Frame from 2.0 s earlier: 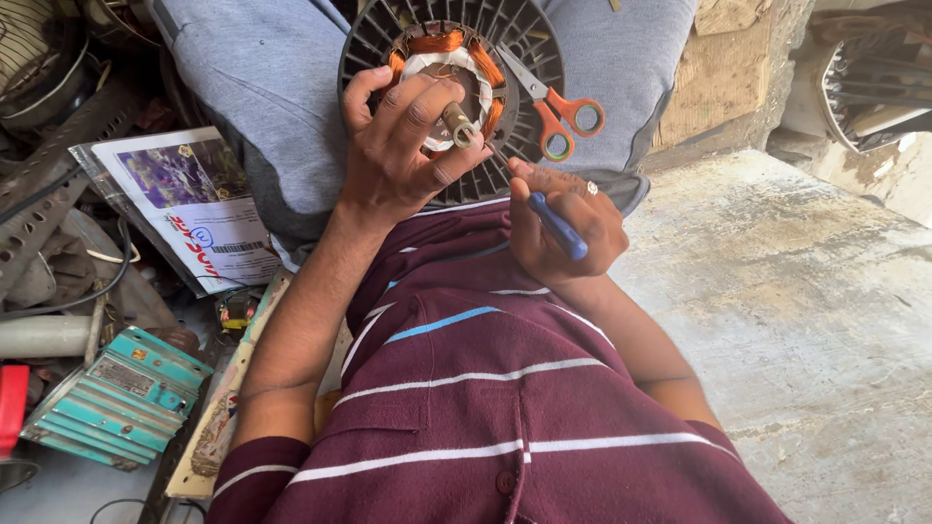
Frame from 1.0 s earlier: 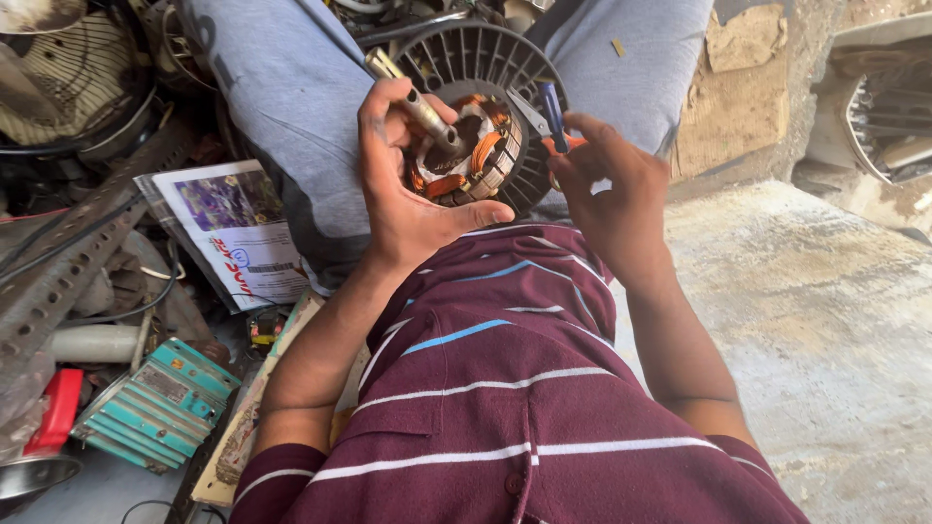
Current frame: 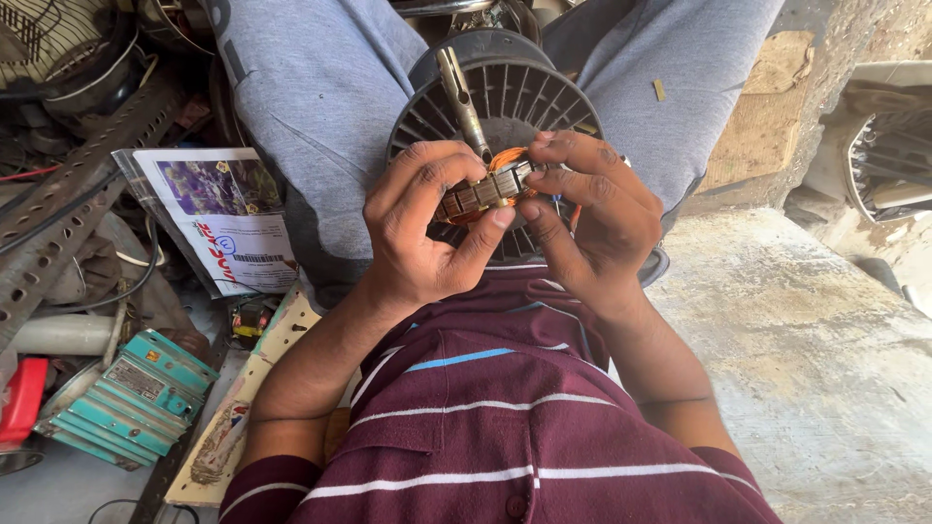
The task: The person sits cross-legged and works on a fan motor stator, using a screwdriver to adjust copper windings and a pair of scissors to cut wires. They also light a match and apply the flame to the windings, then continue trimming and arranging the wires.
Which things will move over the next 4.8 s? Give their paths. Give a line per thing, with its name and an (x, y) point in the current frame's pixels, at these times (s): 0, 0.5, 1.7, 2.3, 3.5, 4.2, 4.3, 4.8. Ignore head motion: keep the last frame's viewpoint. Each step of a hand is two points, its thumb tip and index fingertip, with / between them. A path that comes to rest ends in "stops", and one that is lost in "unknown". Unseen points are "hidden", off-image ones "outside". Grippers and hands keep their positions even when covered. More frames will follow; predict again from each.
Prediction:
copper-wound fan stator with shaft: (489, 189) (490, 184) (505, 207) (507, 218) (500, 214) (494, 218) stops
orange-handled scissors: (574, 215) (574, 215) (587, 234) (612, 204) (574, 177) stops
left hand: (508, 204)/(479, 169) (507, 200)/(487, 163) (519, 298)/(523, 266) (518, 258)/(511, 250) (422, 241)/(411, 219) (511, 251)/(506, 224) (513, 256)/(514, 230) (490, 264)/(477, 235)
right hand: (517, 202)/(535, 181) (515, 204)/(533, 184) (579, 262)/(610, 224) (620, 228)/(632, 211) (540, 254)/(547, 247) (585, 293)/(593, 298) (580, 266)/(589, 263) (536, 238)/(525, 225)

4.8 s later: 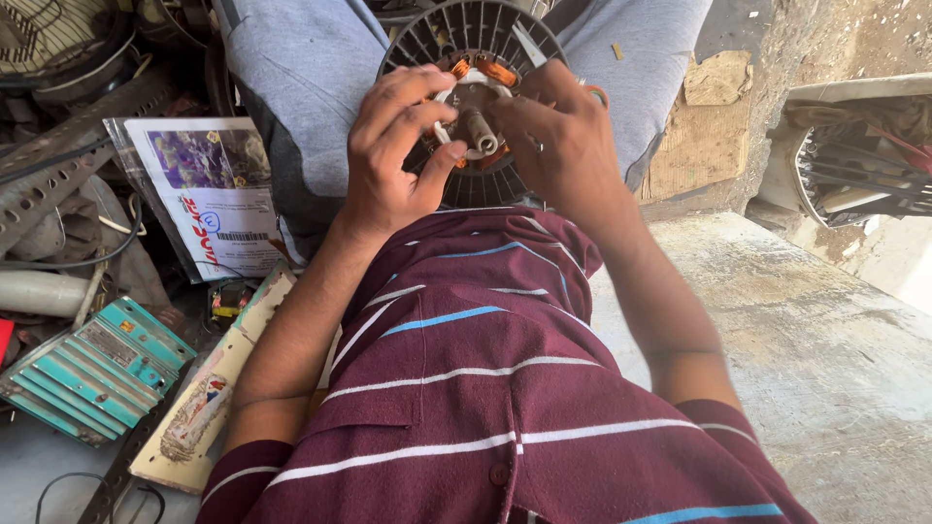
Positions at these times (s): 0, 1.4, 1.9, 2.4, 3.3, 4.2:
left hand: (466, 145)/(453, 120) (475, 154)/(471, 136) (469, 155)/(459, 136) (460, 159)/(455, 155) (475, 167)/(459, 171) (472, 146)/(466, 143)
right hand: (507, 128)/(496, 103) outside outside outside outside outside

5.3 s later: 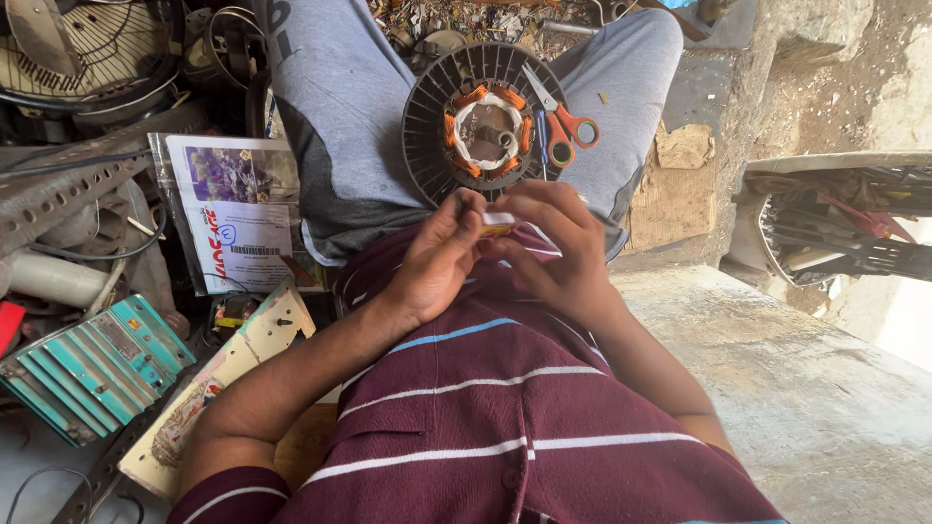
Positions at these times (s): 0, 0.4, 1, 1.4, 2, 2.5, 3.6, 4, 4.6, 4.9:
yellow and red matchbox: (495, 224) (491, 228) (458, 197) (465, 225) (464, 216) (459, 197) (471, 208) (430, 164) (440, 140) (440, 140)
wooden matchstick: hidden hidden hidden hidden hidden hidden (499, 226) (542, 178) (539, 148) (536, 149)
left hand: (468, 216)/(479, 218) (469, 222)/(484, 221) (431, 195)/(432, 172) (462, 247)/(460, 234) (453, 235)/(453, 229) (436, 204)/(437, 183) (461, 226)/(474, 181) (433, 184)/(423, 138) (458, 167)/(426, 103) (483, 180)/(461, 92)
right hand: (499, 249)/(504, 208) (490, 231)/(498, 213) (474, 211)/(487, 193) (479, 222)/(486, 207) (475, 216)/(486, 204) (493, 212)/(494, 205) (506, 236)/(497, 221) (554, 188)/(566, 185) (549, 159)/(579, 155) (545, 158)/(575, 151)

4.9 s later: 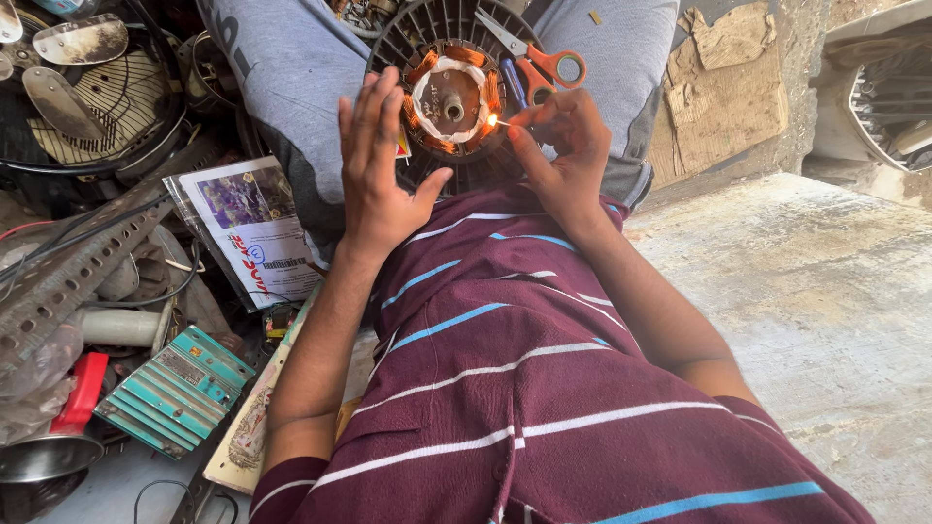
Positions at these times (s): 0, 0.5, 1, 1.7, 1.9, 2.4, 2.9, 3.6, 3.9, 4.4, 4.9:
wooden matchstick: (502, 124) (497, 118) (501, 119) (505, 110) (506, 106) (509, 103) (500, 110) (498, 133) (486, 135) stops
left hand: (455, 170)/(393, 90) (451, 157)/(416, 85) (452, 153)/(413, 97) (458, 156)/(415, 102) (467, 161)/(416, 92) (469, 158)/(411, 63) (476, 154)/(404, 68) (496, 156)/(407, 70) (494, 154)/(412, 76) stops
right hand: (516, 130)/(546, 115) (513, 126)/(542, 114) (517, 124)/(545, 112) (520, 117)/(552, 108) (522, 112)/(554, 106) (522, 108)/(559, 101) (516, 116)/(549, 104) (514, 140)/(545, 129) (498, 137)/(527, 132) stops

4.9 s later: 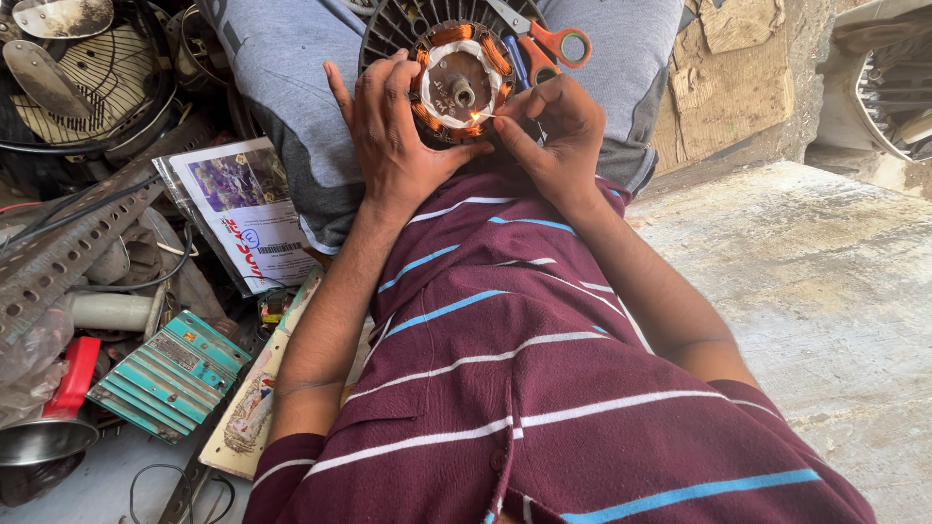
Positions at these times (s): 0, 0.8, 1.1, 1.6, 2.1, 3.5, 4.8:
wooden matchstick: (485, 116) (488, 104) (492, 98) (491, 105) (481, 125) (479, 109) (486, 87)
left hand: (496, 144)/(414, 63) (496, 148)/(416, 69) (496, 151)/(416, 71) (495, 150)/(406, 55) (491, 137)/(398, 37) (479, 149)/(387, 17) (479, 148)/(388, 20)
right hand: (501, 120)/(531, 115) (505, 111)/(540, 104) (507, 105)/(542, 101) (503, 110)/(541, 106) (497, 129)/(529, 126) (493, 108)/(528, 104) (498, 91)/(536, 97)

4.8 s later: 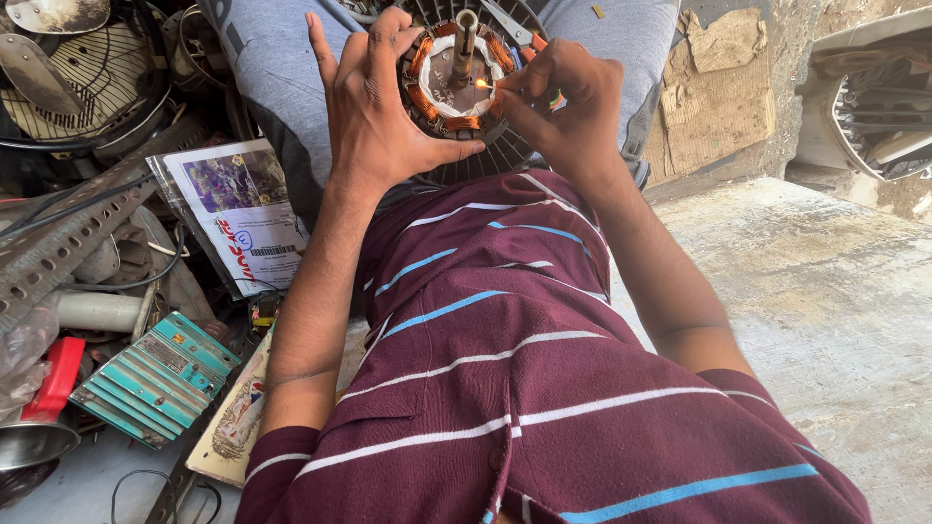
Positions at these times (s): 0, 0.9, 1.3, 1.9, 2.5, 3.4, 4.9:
copper-wound fan stator with shaft: (459, 77) (458, 79) (459, 77) (450, 129) (477, 101) (477, 101) (444, 182)
yellow and red matchbox: hidden hidden hidden hidden (379, 140) outside hidden
wooden matchstick: (491, 87) (497, 34) (500, 55) (679, 140) hidden hidden hidden
left hand: (481, 147)/(396, 18) (473, 153)/(401, 10) (473, 150)/(401, 6) (460, 190)/(403, 87) (405, 157)/(376, 106) outside (456, 136)/(482, 111)
right hand: (502, 92)/(539, 98) (514, 37)/(550, 24) (514, 52)/(553, 46) (699, 159)/(747, 173) (672, 98)/(682, 101) (662, 146)/(677, 139) (612, 138)/(616, 128)

